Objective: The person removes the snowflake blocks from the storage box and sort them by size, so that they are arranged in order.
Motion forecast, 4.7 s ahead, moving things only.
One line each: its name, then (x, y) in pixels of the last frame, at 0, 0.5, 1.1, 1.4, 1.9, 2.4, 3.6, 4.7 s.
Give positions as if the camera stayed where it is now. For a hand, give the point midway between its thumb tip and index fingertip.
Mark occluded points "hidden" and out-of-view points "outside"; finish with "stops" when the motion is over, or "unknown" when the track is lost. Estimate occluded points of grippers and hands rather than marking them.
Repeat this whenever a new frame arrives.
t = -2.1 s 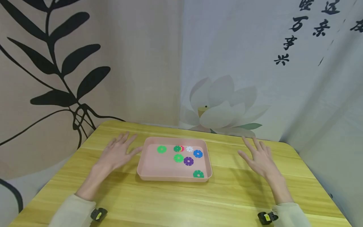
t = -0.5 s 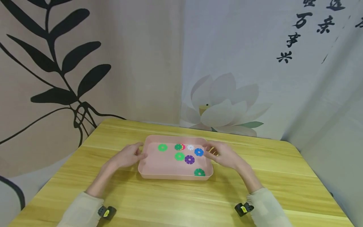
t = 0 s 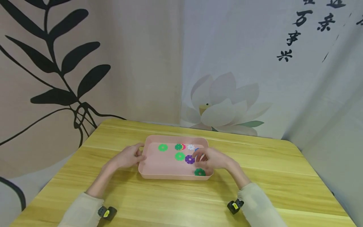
large dark green snowflake block: (200, 173) (199, 172) (197, 171) (197, 167) (202, 155) (215, 148) (214, 153) (213, 154)
right hand: (191, 162) (193, 170) (193, 170) (191, 164) (198, 152) (212, 145) (212, 152) (205, 143)

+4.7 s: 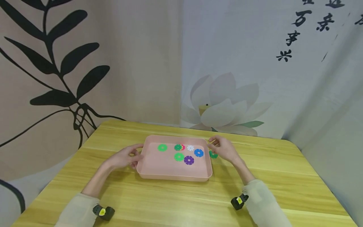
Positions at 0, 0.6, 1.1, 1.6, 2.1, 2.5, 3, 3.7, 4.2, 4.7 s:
purple snowflake block: (189, 160) (189, 160) (188, 161) (191, 156) (209, 146) (222, 151) (223, 154) stops
right hand: (205, 143) (188, 153) (184, 161) (188, 154) (206, 144) (219, 149) (221, 152) (218, 147) (204, 142) (190, 145)

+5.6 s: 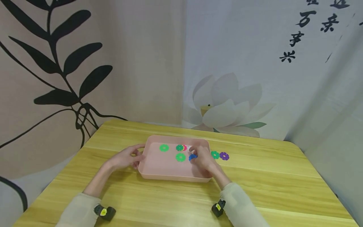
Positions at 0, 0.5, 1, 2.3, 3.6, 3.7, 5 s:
blue snowflake block: (193, 158) (194, 157) (204, 147) (234, 156) stops
right hand: (187, 156) (189, 155) (202, 145) (232, 155) (209, 142) (202, 143) (178, 157)

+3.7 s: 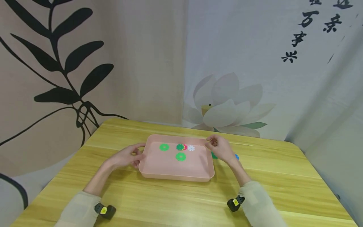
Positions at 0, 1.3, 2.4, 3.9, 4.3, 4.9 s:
light green snowflake block: (181, 157) (180, 158) (210, 146) (243, 159) stops
right hand: (203, 143) (178, 157) (208, 144) (242, 157) (241, 153) (219, 145)

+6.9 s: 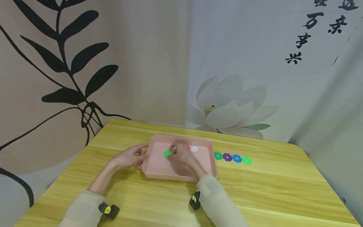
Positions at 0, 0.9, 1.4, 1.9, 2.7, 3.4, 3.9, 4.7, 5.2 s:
light green snowflake block: (168, 154) (191, 147) (213, 146) (237, 150) (257, 161) stops
right hand: (166, 154) (188, 144) (210, 143) (235, 147) (256, 160) (254, 156) (234, 148) (196, 146) (190, 149)

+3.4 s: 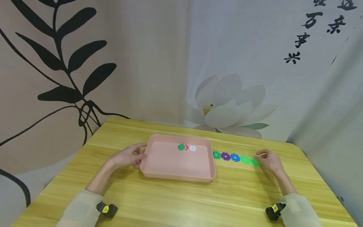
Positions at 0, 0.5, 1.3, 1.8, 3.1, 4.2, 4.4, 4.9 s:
small white snowflake block: (193, 148) (193, 148) (193, 148) (192, 148) (222, 145) (264, 164) stops
right hand: (252, 156) (232, 147) (194, 146) (189, 148) (220, 143) (263, 162) (264, 160) (245, 149)

